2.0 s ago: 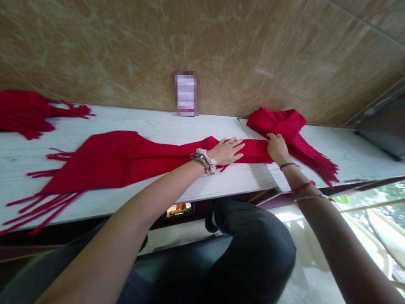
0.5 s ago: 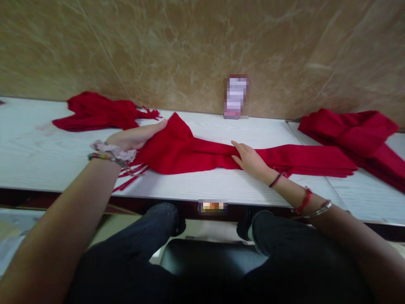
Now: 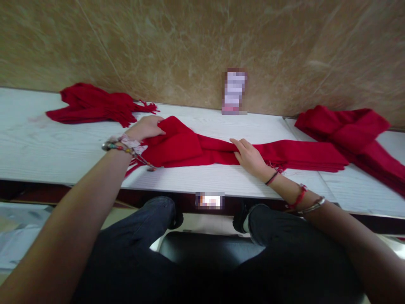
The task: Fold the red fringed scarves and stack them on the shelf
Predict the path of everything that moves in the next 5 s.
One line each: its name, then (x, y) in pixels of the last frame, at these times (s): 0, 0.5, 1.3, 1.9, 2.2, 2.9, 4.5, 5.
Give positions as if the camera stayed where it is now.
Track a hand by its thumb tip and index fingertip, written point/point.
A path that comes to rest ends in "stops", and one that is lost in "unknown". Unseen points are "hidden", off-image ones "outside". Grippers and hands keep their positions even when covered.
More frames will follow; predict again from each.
red fringed scarf: (218, 151) (203, 150) (203, 150) (204, 151) (204, 150) (210, 151) (202, 150) (200, 150)
left hand: (162, 132)/(161, 123) (148, 140)/(150, 119) (158, 130)/(164, 129) (138, 144)/(150, 133) (141, 144)/(157, 134) (200, 150)/(205, 140) (219, 157)/(219, 145) (219, 158)/(220, 146)
right hand: (237, 151)/(228, 141) (241, 153)/(233, 146) (241, 155)/(236, 156) (239, 161)/(228, 154) (237, 164)/(227, 155) (229, 154)/(222, 142) (290, 149)/(284, 142) (285, 149)/(278, 142)

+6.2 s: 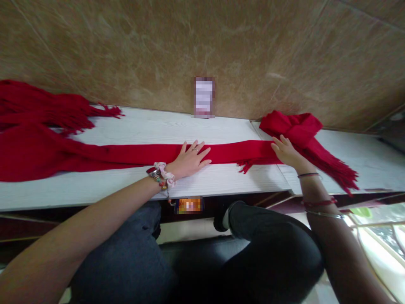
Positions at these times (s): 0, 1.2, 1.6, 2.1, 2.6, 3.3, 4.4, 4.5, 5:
left hand: (209, 160)/(209, 149) (143, 157)/(167, 151) (139, 165)/(167, 157) (133, 172)/(167, 161) (174, 158)/(178, 147) (181, 163)/(181, 147) (161, 155)/(182, 149) (159, 154)/(182, 145) (163, 164)/(181, 155)
right hand: (270, 146)/(264, 141) (202, 160)/(186, 157) (207, 161)/(188, 161) (205, 165)/(191, 161) (192, 171)/(185, 157) (206, 157)/(201, 147) (204, 160)/(193, 156) (204, 158)/(193, 154) (201, 166)/(190, 160)

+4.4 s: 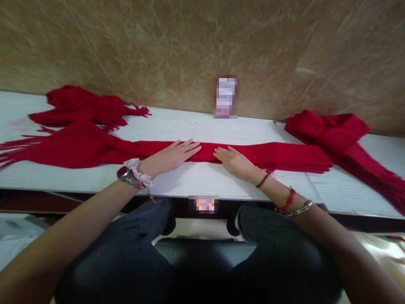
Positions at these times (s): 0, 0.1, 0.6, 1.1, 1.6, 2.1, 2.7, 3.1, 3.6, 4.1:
red fringed scarf: (202, 152) (201, 152) (201, 153) (201, 152) (204, 154) (206, 153) (192, 153) (196, 153) (192, 153) (189, 153)
left hand: (181, 153)/(201, 148) (180, 152)/(201, 144) (182, 161)/(200, 154) (190, 163)/(199, 154) (199, 156)/(203, 145) (202, 151)/(205, 138) (172, 152)/(176, 142) (173, 151)/(176, 142) stops
right hand: (222, 160)/(211, 155) (223, 159)/(211, 154) (220, 166)/(209, 159) (219, 169)/(208, 161) (213, 158)/(211, 146) (230, 154)/(226, 141) (189, 156)/(189, 144) (218, 155)/(215, 144) (199, 152)/(198, 139) (193, 155)/(191, 144)

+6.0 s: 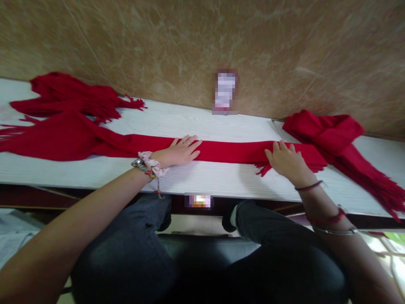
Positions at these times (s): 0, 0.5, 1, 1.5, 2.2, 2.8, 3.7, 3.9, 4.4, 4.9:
red fringed scarf: (202, 150) (200, 150) (203, 150) (199, 150) (200, 150) (200, 150) (222, 148) (220, 145) (206, 140) (189, 139)
left hand: (198, 152)/(201, 141) (199, 153)/(203, 143) (200, 150)/(203, 143) (207, 142)/(207, 141) (208, 142)/(208, 141) (207, 141)/(208, 144) (306, 149)/(302, 130) (275, 165)/(282, 145) (219, 150)/(233, 145) (194, 145)/(200, 130)
right hand: (267, 151)/(269, 144) (218, 159)/(210, 155) (223, 154)/(213, 152) (219, 155)/(218, 158) (223, 157)/(220, 157) (215, 153)/(215, 158) (322, 153)/(311, 143) (318, 158)/(310, 145) (290, 155)/(284, 142) (246, 146)/(240, 130)

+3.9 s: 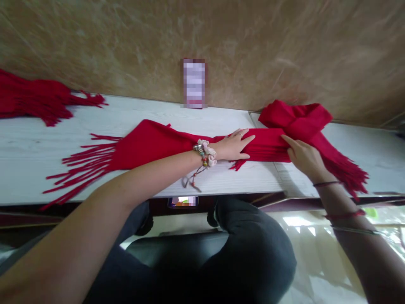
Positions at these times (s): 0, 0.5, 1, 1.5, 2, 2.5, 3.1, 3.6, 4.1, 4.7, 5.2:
red fringed scarf: (193, 144) (175, 139) (154, 140) (137, 139) stops
left hand: (247, 159)/(254, 139) (190, 148)/(206, 142) (159, 146)/(168, 129) (175, 144)/(181, 126) (178, 150)/(185, 134) (163, 142)/(176, 130) (151, 146)/(176, 137) (151, 146)/(176, 136) (151, 145)/(176, 136) (187, 144)/(192, 133) (186, 151)/(189, 131)
right hand: (287, 150)/(281, 137) (262, 148)/(256, 136) (216, 142)/(209, 126) (224, 132)/(215, 117) (227, 148)/(217, 136) (220, 144)/(210, 135) (219, 149)/(208, 142) (217, 150)/(207, 142) (216, 152)/(208, 143) (219, 141)/(216, 132) (200, 136)/(200, 123)

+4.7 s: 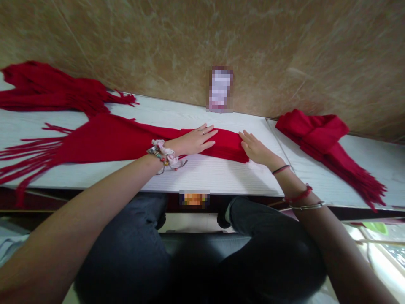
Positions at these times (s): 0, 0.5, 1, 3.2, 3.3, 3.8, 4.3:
red fringed scarf: (170, 139) (169, 138) (179, 144) (199, 146) (199, 143) stops
left hand: (213, 143)/(217, 133) (212, 150)/(214, 131) (225, 157)/(229, 138) (132, 127)/(128, 125) (118, 108)/(123, 107) (139, 132)/(149, 126) (128, 143)/(135, 145)
right hand: (242, 142)/(237, 134) (228, 137)/(227, 124) (248, 146)/(245, 135) (216, 148)/(210, 145) (216, 147)/(210, 144) (213, 146)/(209, 144) (221, 143)/(212, 142)

